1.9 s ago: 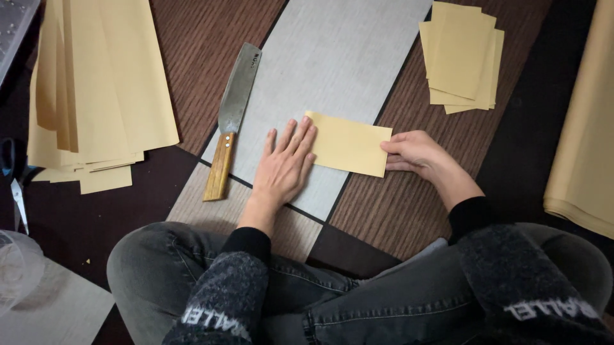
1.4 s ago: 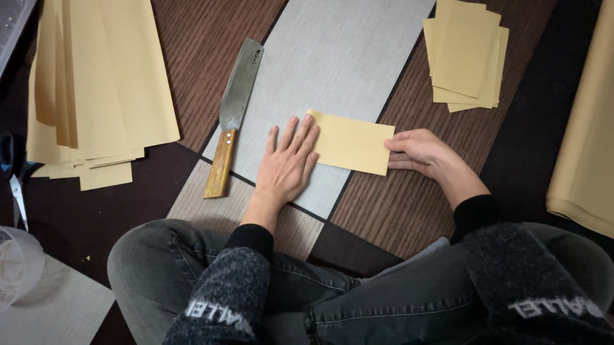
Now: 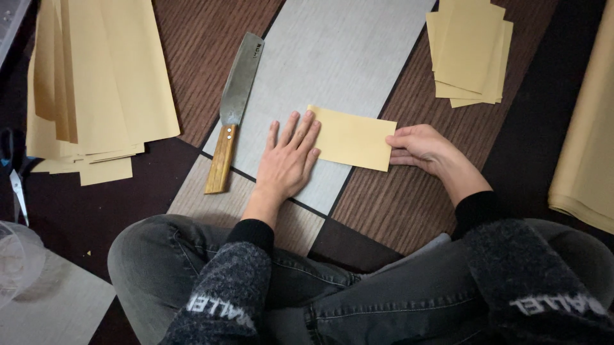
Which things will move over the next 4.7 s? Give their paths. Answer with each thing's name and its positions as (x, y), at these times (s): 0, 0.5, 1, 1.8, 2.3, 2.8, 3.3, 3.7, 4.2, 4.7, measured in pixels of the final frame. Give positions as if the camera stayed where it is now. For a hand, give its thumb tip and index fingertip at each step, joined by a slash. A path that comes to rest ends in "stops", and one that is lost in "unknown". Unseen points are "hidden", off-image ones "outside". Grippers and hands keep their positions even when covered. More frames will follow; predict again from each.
small folded yellow paper: (351, 139) (354, 141) (354, 147) (362, 143) (363, 142) (363, 143) (362, 141) stops
left hand: (317, 150)/(319, 122) (322, 152)/(322, 124) (330, 159)/(330, 131) (330, 176)/(329, 146) (329, 179)/(329, 148) (329, 176)/(325, 147) (314, 157)/(325, 138) (320, 149)/(326, 134) (312, 176)/(318, 161) (303, 176)/(314, 151)
right hand: (386, 137)/(388, 139) (389, 140)/(393, 143) (358, 139)/(352, 128) (338, 144)/(335, 128) (336, 140)/(322, 124) (337, 130)/(325, 114) (337, 134)/(324, 120) (338, 130)/(324, 118) (338, 130)/(324, 115) (356, 134)/(364, 101)

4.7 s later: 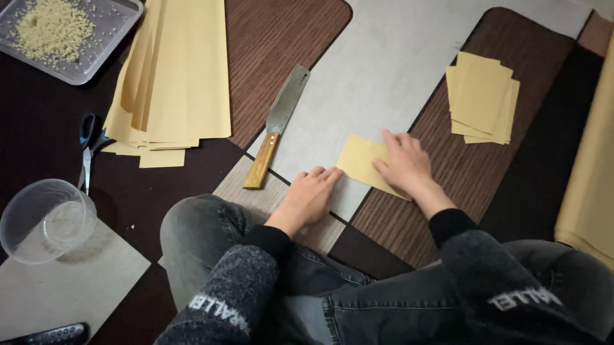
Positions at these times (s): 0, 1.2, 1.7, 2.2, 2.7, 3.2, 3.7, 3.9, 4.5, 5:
small folded yellow paper: (378, 167) (379, 195) (384, 186) (407, 165) (461, 148) (462, 144) (460, 144) (462, 143) (443, 147) (413, 171)
knife with wooden handle: (276, 125) (276, 125) (276, 125) (278, 120) (328, 131) (332, 145) (330, 144) (330, 145) (335, 146) (358, 155)
left hand: (326, 192)/(339, 171) (346, 165)/(345, 170) (327, 148)/(323, 145) (277, 148)/(260, 119) (311, 154)/(294, 141) (314, 167)/(299, 148) (313, 165)/(299, 147) (314, 166)/(300, 147) (317, 169)/(306, 149) (342, 177)/(333, 156)
right hand: (376, 162)/(385, 135) (384, 200)/(394, 204) (387, 192)/(394, 195) (418, 167)/(413, 173) (471, 153)/(461, 152) (471, 149)/(460, 149) (469, 149)/(457, 149) (469, 149)/(458, 148) (450, 153)/(449, 158) (417, 175)/(422, 181)

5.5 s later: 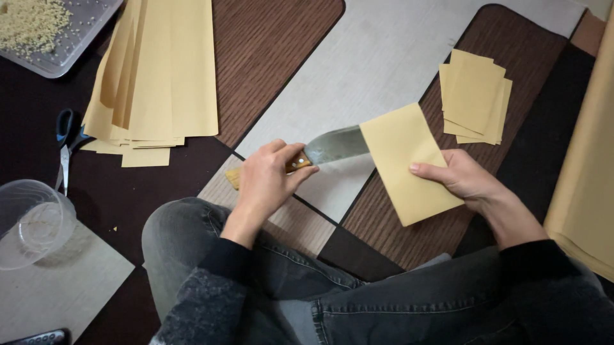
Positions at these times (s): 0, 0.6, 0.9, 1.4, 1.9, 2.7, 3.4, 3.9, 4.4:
small folded yellow paper: (412, 164) (401, 167) (411, 164) (403, 165) (418, 159) (414, 164) (401, 176) (399, 177) (406, 174)
knife with wooden handle: (326, 149) (338, 154) (325, 148) (336, 154) (316, 145) (320, 148) (333, 153) (338, 156) (320, 149)
left hand: (312, 171)/(302, 150) (323, 177)/(315, 155) (311, 172)/(302, 148) (320, 177)/(313, 154) (302, 169)/(294, 145) (304, 170)/(297, 148) (319, 176)/(312, 153) (324, 178)/(317, 155) (306, 172)/(299, 148)
right hand: (414, 170)/(420, 175) (404, 173)/(410, 177) (415, 170)/(421, 175) (406, 172)/(412, 174) (422, 167)/(427, 170) (419, 171)/(424, 175) (405, 181)/(410, 184) (403, 182)/(409, 186) (411, 180)/(418, 182)

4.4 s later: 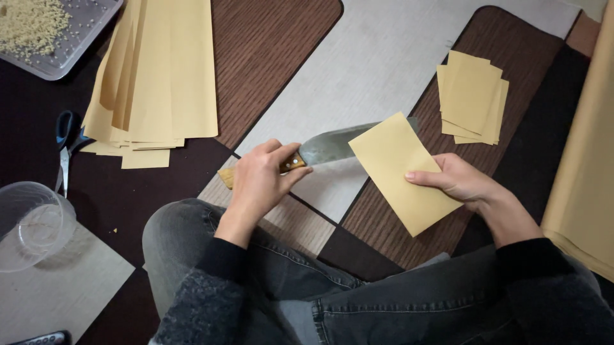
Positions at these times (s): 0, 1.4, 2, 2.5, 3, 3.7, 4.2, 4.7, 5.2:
small folded yellow paper: (406, 173) (398, 163) (387, 159) (370, 139) (468, 107) stops
knife with wooden handle: (319, 149) (262, 126) (261, 132) stops
long yellow paper strip: (194, 44) (194, 44) (194, 44) (194, 44) (194, 44) (194, 44) (190, 24) (195, 10) (260, 63)
left hand: (306, 172)/(298, 149) (258, 151)/(242, 127) (352, 172)/(337, 151) (343, 158)/(339, 154) (347, 175)/(344, 168) (275, 130)/(273, 109) (210, 144)/(210, 132) (219, 129)/(216, 130) (323, 159)/(313, 168)
right hand: (410, 179)/(417, 182) (401, 170)/(406, 177) (392, 167)/(391, 173) (392, 166)/(391, 162) (478, 130)/(483, 134) (387, 145)/(400, 120) (371, 162)/(375, 139) (369, 164)/(367, 150) (338, 170)/(340, 147)

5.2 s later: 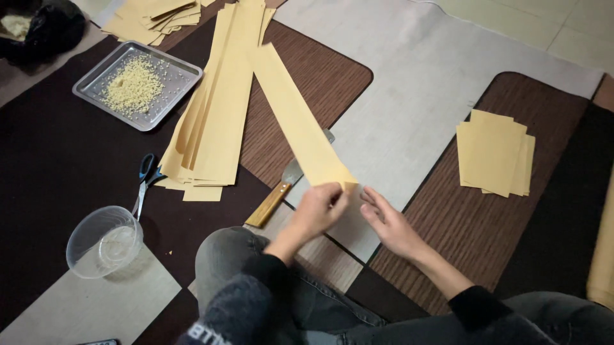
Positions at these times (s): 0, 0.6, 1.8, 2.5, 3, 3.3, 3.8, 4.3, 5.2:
long yellow paper strip: (296, 117) (351, 156) (306, 176) (359, 208) stops
left hand: (347, 197)/(338, 205) (369, 206)/(368, 216) (242, 119)/(245, 117) (382, 230)/(390, 204) (387, 234)/(393, 211) stops
right hand: (360, 208)/(364, 188) (454, 189)/(451, 186) (472, 201)/(474, 205) (443, 218)/(444, 218) (446, 214)/(440, 221) (445, 212)/(439, 220) (435, 215)/(438, 221) stops

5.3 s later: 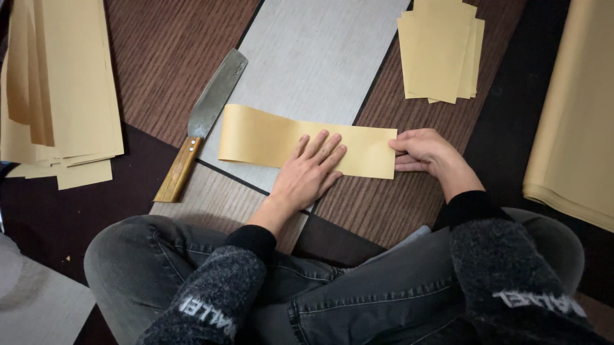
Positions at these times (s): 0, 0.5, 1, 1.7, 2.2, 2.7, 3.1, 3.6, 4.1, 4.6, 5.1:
long yellow paper strip: (305, 146) (305, 145) (305, 146) (312, 145) (353, 147) (365, 147) (366, 147) (360, 146) (365, 150) (366, 148) (370, 147)
left hand: (341, 174)/(345, 146) (341, 174)/(345, 145) (341, 173)/(345, 144) (339, 173)/(344, 144) (336, 168)/(337, 138) (313, 159)/(308, 127) (287, 156)/(286, 127) (286, 155)/(289, 128) (277, 149)/(284, 125) (285, 169)/(289, 143) (295, 171)/(290, 143)
right hand: (391, 141)/(395, 144) (390, 140)/(394, 143) (390, 142)/(394, 144) (396, 141)/(399, 144) (432, 140)/(434, 140) (447, 144)/(445, 146) (449, 142)/(446, 146) (362, 126)/(357, 107) (305, 149)/(290, 127) (304, 145)/(291, 130) (302, 145)/(287, 123)

